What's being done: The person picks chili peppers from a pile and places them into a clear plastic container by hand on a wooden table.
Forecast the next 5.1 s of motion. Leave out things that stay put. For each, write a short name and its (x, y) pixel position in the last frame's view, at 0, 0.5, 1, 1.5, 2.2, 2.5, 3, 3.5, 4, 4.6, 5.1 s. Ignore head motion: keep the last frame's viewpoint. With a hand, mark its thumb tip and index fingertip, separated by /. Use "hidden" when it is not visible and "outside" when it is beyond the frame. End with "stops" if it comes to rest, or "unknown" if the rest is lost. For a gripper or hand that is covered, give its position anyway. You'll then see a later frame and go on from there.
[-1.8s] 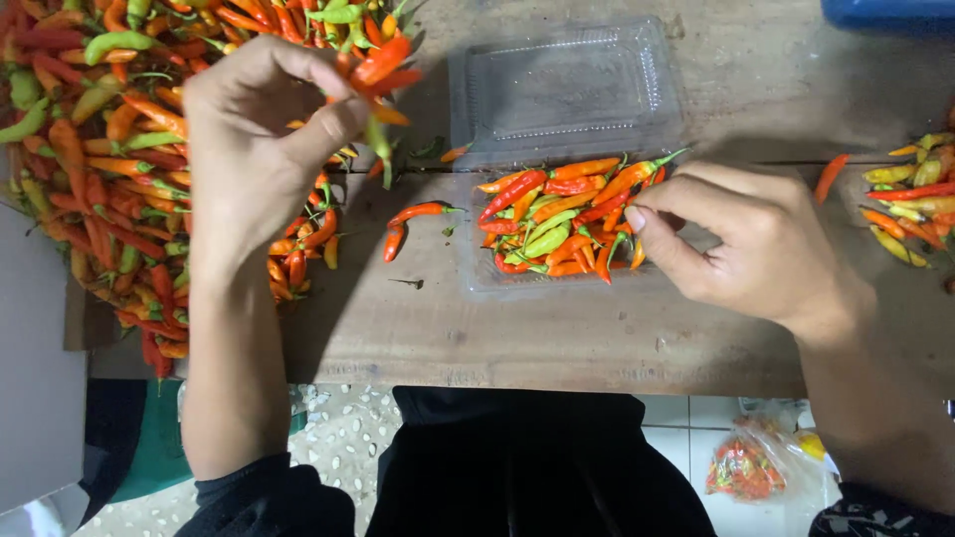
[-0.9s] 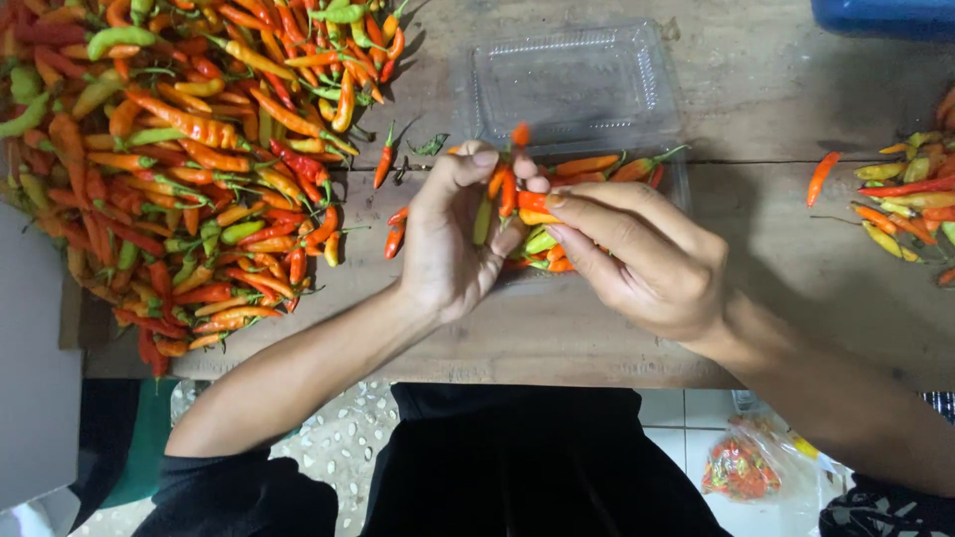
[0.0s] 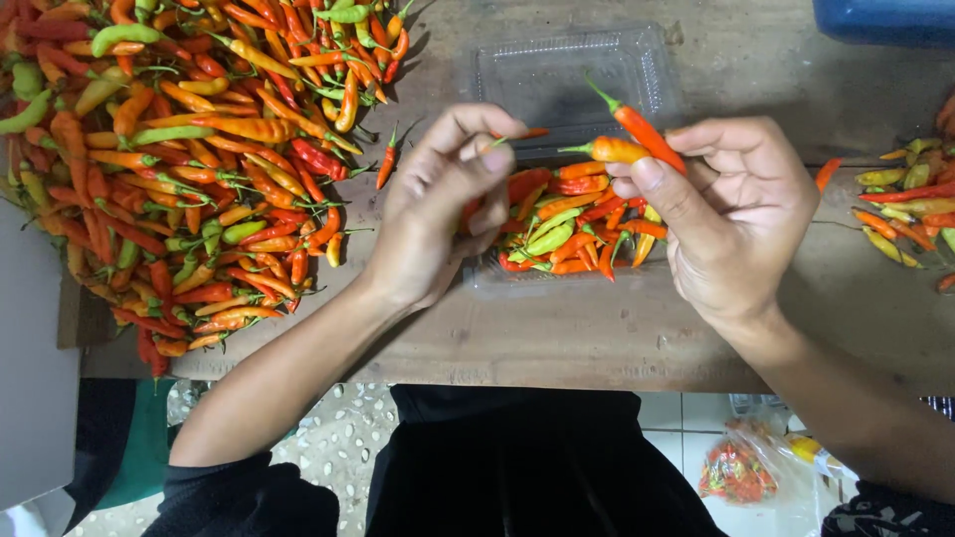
orange-red chili pepper: (530, 133) (530, 133) (530, 133) (530, 133) (526, 85) (515, 104) (571, 175) (596, 198) (586, 187) hidden hidden
red-orange chili with long green stem: (646, 136) (584, 192) (665, 133) (670, 112) (673, 109) (624, 185) hidden hidden hidden hidden hidden
small yellow-orange chili: (618, 151) (555, 189) (651, 229) (651, 229) (651, 229) (651, 229) hidden hidden hidden hidden hidden
plump orange chili: hidden hidden (465, 107) (470, 125) (437, 106) (412, 125) (476, 185) (497, 205) (448, 182) (583, 220) (631, 190)
left hand: (503, 155)/(514, 135) (530, 163)/(539, 174) (547, 117)/(503, 126) (502, 132)/(500, 128) (494, 82)/(480, 116) (461, 72)/(500, 130) (535, 156)/(509, 189) (561, 187)/(554, 219) (463, 107)/(528, 142) (568, 196)/(572, 175) (578, 285)/(555, 229)
right hand: (644, 162)/(676, 144) (583, 228)/(619, 207) (664, 156)/(697, 153) (688, 132)/(686, 134) (694, 118)/(672, 145) (656, 188)/(648, 209) (609, 243)/(579, 211) (602, 222)/(615, 160) (615, 185)/(617, 184) (576, 251)/(599, 193) (659, 172)/(648, 168)

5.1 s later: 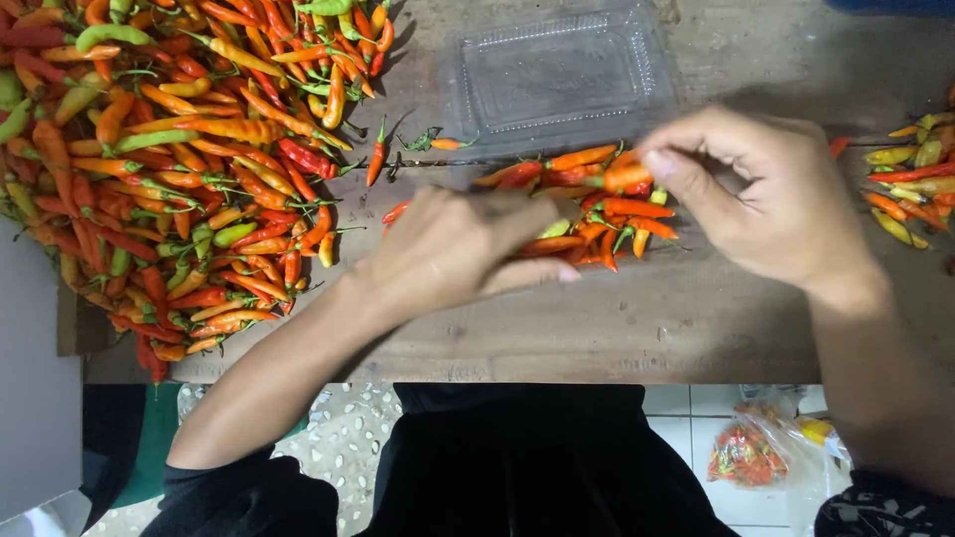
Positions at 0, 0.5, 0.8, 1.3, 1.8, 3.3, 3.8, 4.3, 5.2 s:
plump orange chili: (624, 178) (630, 166) (630, 166) (630, 166) hidden (620, 152) (629, 135) (629, 158) (618, 169)
left hand: (570, 278)/(545, 221) (568, 270)/(559, 231) (574, 279)/(578, 233) (520, 223)/(570, 192) (529, 178)/(571, 154) (529, 170)/(540, 114) (527, 200)/(548, 177) (527, 209)/(522, 194) (382, 91)/(424, 5)
right hand: (652, 158)/(641, 154) (633, 248)/(618, 227) (638, 270)/(639, 243) (626, 249)/(655, 225) (563, 236)/(555, 228) (647, 155)/(642, 146) (658, 142)/(661, 103) (659, 160)/(657, 124) (643, 153)/(650, 159)

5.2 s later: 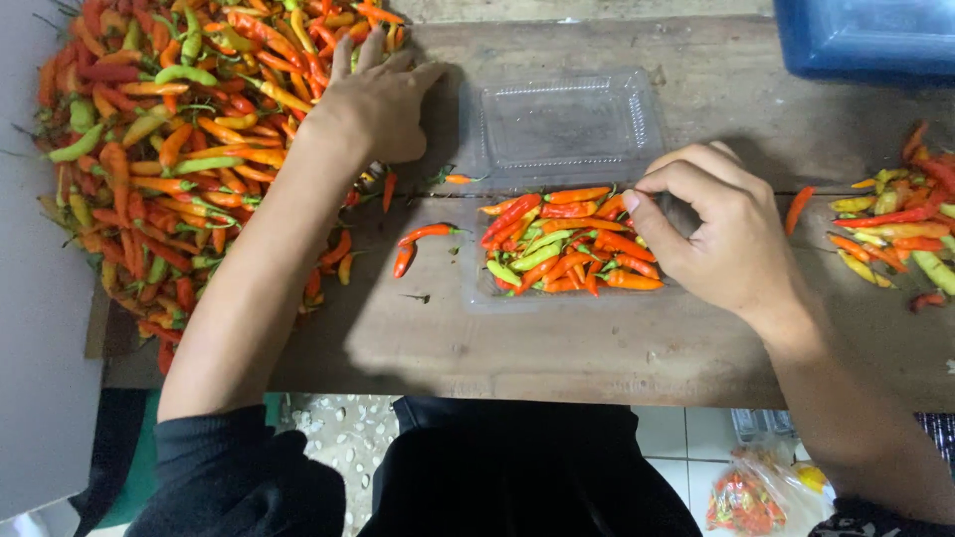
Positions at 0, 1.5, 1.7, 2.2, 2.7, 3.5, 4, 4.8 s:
curled red chili: hidden (596, 185) (604, 211) (628, 197) (654, 188) (569, 195) (525, 186) (519, 159)
light green chili: hidden (535, 226) (549, 248) (529, 259) hidden hidden hidden hidden
slender orange-red chili: hidden hidden hidden hidden (498, 239) (485, 225) (473, 217) (453, 203)
golden orange chili: hidden hidden hidden (607, 205) (634, 210) (580, 233) (617, 204) (579, 209)
thin orange chili: hidden hidden hidden hidden hidden (632, 221) (674, 190) (632, 194)
left hand: (406, 132)/(446, 62) (560, 192)/(570, 178) (567, 209)/(578, 197) (563, 207)/(587, 187) (517, 190)/(539, 188) (530, 194)/(541, 234) (480, 144)/(496, 204) (517, 179)/(513, 191)
right hand: (632, 192)/(639, 197) (588, 252)/(626, 152) (604, 224)/(610, 177) (619, 210)/(627, 173) (659, 197)/(665, 171) (607, 230)/(612, 210) (647, 194)/(653, 180) (608, 197)/(617, 186)

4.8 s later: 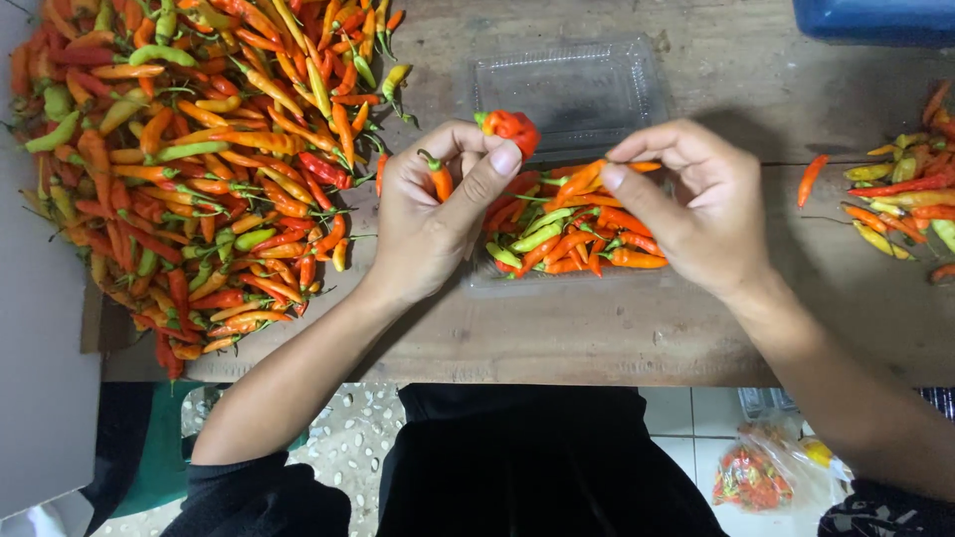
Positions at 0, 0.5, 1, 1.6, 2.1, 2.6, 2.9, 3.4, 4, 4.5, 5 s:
curled red chili: (512, 131) (519, 137) (525, 143) (532, 149) (550, 155) (622, 176) (639, 192) (633, 225) (645, 245) (645, 245) hidden
light green chili: hidden hidden hidden hidden hidden hidden hidden (502, 214) (520, 234) (537, 272) (582, 181)
slender orange-red chili: (442, 182) (446, 185) (452, 187) (457, 191) (464, 192) (504, 203) (474, 200) (522, 210) (543, 232) (546, 229) (512, 176)
thin orange chili: (634, 167) (591, 167) hidden hidden hidden hidden hidden hidden hidden hidden hidden
left hand: (509, 153)/(506, 167) (514, 157)/(514, 167) (520, 163)/(516, 178) (525, 169)/(518, 183) (535, 175)/(534, 178) (554, 199)/(560, 209) (469, 160)/(531, 182) (518, 167)/(566, 176) (538, 186)/(575, 214) (541, 184)/(578, 211) (536, 183)/(522, 127)
right hand: (608, 171)/(618, 159) (622, 163)/(628, 159) (614, 173)/(606, 181) (636, 196)/(592, 183) (627, 195)/(595, 159) (636, 182)/(626, 146) (645, 184)/(636, 165) (603, 221)/(595, 175) (579, 235)/(578, 225) (570, 240)/(566, 232) (625, 177)/(611, 141)

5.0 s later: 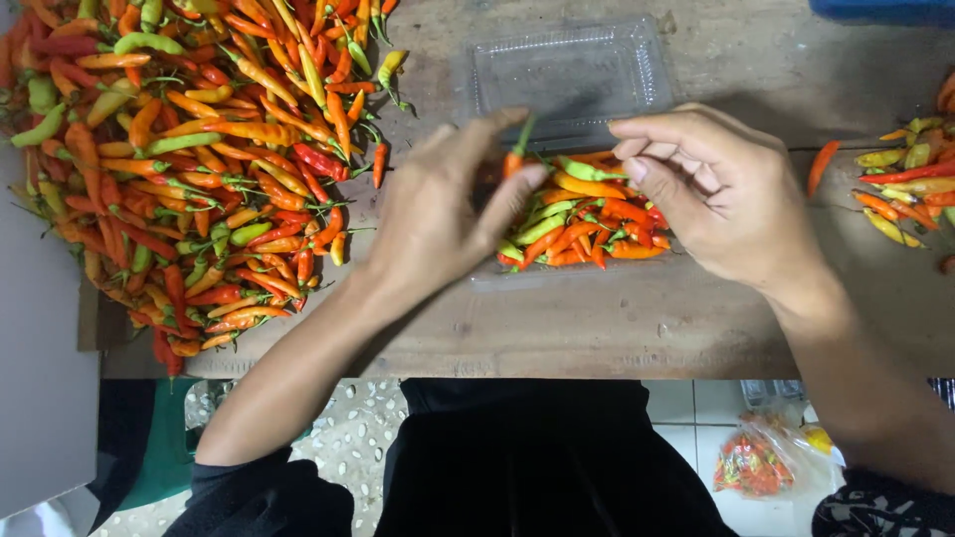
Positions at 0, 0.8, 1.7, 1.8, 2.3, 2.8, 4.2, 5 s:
light green chili: (585, 170) (594, 247) stops
left hand: (537, 173)/(522, 114) (528, 196)/(522, 179) (559, 236)/(573, 148) (566, 246)/(586, 152) (574, 279)/(598, 174) (573, 253)/(580, 151) (391, 30)/outside outside
right hand: (630, 165)/(615, 128) (628, 243)/(618, 224) (655, 197)/(649, 192) (648, 195)/(653, 187) (653, 194)/(650, 179) (586, 224)/(584, 136) (628, 172)/(612, 123) (614, 174)/(603, 135)

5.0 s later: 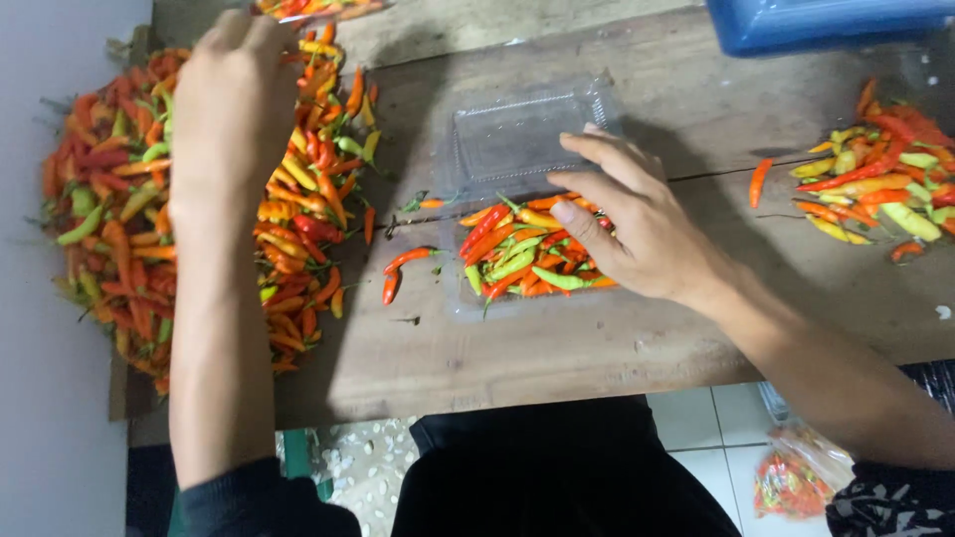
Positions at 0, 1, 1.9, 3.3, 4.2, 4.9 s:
long yellow chili: hidden (561, 184) (543, 210) (551, 207) stops
tapered yellow-orange chili: hidden (466, 197) (424, 247) (578, 175) (577, 162) (575, 266)
small red-orange chili: hidden (492, 188) (432, 215) (450, 194) (477, 177) hidden
left hand: (282, 61)/(283, 42) (453, 164)/(485, 161) (421, 174)/(434, 206) (435, 166)/(471, 155) (475, 186)/(460, 171) (475, 188)/(457, 231)
right hand: (562, 211)/(551, 180) (584, 189)/(585, 175) (563, 212)/(547, 200) (607, 166)/(599, 150) (601, 176)/(594, 143) (589, 246)/(584, 242)

